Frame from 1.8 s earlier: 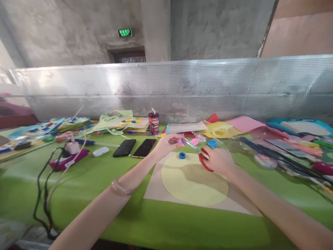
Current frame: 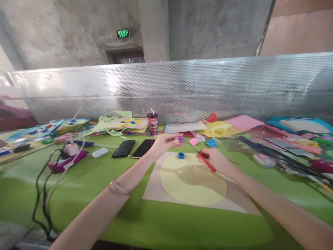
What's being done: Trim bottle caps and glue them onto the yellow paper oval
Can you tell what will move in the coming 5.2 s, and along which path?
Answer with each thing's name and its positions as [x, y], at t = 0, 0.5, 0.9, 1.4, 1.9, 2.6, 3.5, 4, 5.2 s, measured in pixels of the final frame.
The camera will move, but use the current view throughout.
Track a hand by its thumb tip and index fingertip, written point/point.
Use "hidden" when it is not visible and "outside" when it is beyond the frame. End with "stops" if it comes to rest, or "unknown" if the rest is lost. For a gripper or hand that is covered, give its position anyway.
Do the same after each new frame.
purple bottle cap: [180, 140] [180, 141] [180, 141] [179, 140] [179, 140] [179, 142] [180, 140] [180, 142] [178, 146]
left hand: [180, 142]/[183, 135] [179, 142]/[184, 136] [179, 143]/[185, 137] [179, 140]/[183, 134] [180, 143]/[181, 137] [182, 143]/[180, 141] [181, 142]/[183, 138] [180, 142]/[185, 140] [178, 147]/[183, 146]
right hand: [196, 157]/[200, 161] [199, 158]/[206, 164] [203, 159]/[210, 166] [200, 159]/[207, 163] [198, 157]/[203, 160] [200, 153]/[204, 151] [196, 156]/[202, 161] [203, 160]/[208, 165] [195, 154]/[199, 163]

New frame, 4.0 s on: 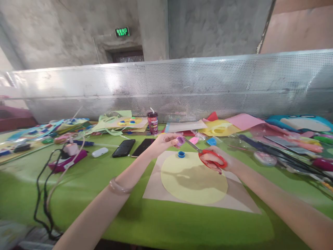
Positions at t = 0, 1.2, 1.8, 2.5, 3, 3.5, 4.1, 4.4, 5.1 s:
red-handled scissors: [204, 154] [202, 155] [199, 156] [151, 171] [145, 158] [155, 170] [124, 231] [193, 136] [192, 147]
purple bottle cap: [180, 141] [179, 145] [176, 137] hidden hidden hidden [175, 138] stops
left hand: [180, 141]/[185, 139] [178, 146]/[183, 145] [174, 135]/[177, 134] unknown
right hand: [203, 159]/[208, 164] [195, 153]/[199, 162] [200, 157]/[204, 158] [155, 173]/[156, 163] [150, 161]/[147, 149] [162, 170]/[160, 165] [122, 244]/[120, 248] [192, 140]/[194, 141] [195, 148]/[197, 147]

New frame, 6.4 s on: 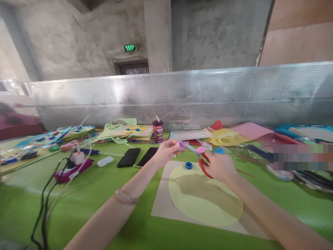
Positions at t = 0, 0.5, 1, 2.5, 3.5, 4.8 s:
red-handled scissors: [200, 157] [200, 157] [201, 160] [192, 184] [195, 150] [191, 155]
purple bottle cap: [181, 146] [181, 147] [182, 146] [172, 144] stops
left hand: [180, 145]/[177, 146] [182, 148]/[178, 147] [180, 146]/[179, 146] [172, 138]/[174, 142] [170, 137]/[174, 142] [169, 137]/[172, 142]
right hand: [203, 159]/[205, 157] [204, 159]/[206, 158] [201, 161]/[204, 165] [191, 185]/[198, 189] [195, 148]/[197, 149] [190, 157]/[195, 157]

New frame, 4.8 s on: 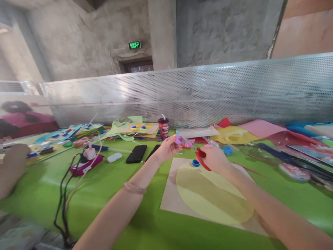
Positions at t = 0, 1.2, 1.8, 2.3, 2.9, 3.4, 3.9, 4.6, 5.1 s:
purple bottle cap: [179, 140] [179, 141] [178, 140] [179, 138] [175, 136] [173, 136] [171, 136] [178, 142] [178, 144]
left hand: [176, 135]/[179, 140] [176, 136]/[178, 139] [176, 137]/[178, 138] [176, 137]/[176, 137] [174, 134]/[176, 136] [175, 132]/[175, 136] [169, 132]/[173, 135] [177, 139]/[181, 142] [176, 138]/[180, 146]
right hand: [197, 155]/[202, 155] [197, 153]/[202, 155] [198, 154]/[204, 163] [195, 150]/[201, 159] [197, 158]/[200, 162] [196, 157]/[199, 154] [200, 150]/[204, 146] [199, 152]/[203, 148] [199, 154]/[202, 151]

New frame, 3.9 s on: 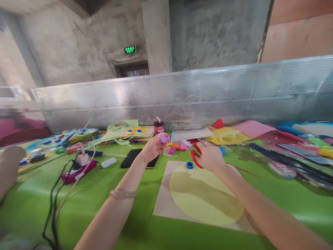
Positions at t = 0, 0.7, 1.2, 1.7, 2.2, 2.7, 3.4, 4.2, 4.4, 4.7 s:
purple bottle cap: [164, 139] [171, 145] [171, 147] [177, 150] [176, 151] [172, 150] stops
left hand: [162, 134]/[166, 137] [170, 141]/[174, 144] [169, 141]/[173, 149] [176, 147]/[178, 148] [177, 146]/[180, 150] [174, 140]/[177, 151] [174, 140]/[176, 153] [171, 137]/[175, 153] stops
right hand: [193, 152]/[197, 148] [193, 153]/[196, 150] [192, 155]/[196, 152] [196, 151]/[200, 148] [193, 152]/[196, 150] [193, 158]/[195, 156] [192, 160]/[194, 159] [192, 156]/[195, 154] [194, 152]/[197, 151] [193, 157]/[196, 156]

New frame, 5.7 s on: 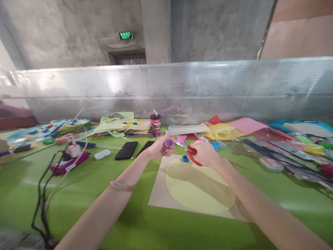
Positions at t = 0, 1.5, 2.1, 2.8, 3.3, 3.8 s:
red-handled scissors: [189, 151] [191, 145] [189, 151] [194, 144] [190, 149] [190, 149]
left hand: [168, 131]/[171, 148] [166, 129]/[168, 148] [165, 129]/[168, 149] [168, 130]/[170, 148] [166, 129]/[173, 141] [166, 129]/[172, 137]

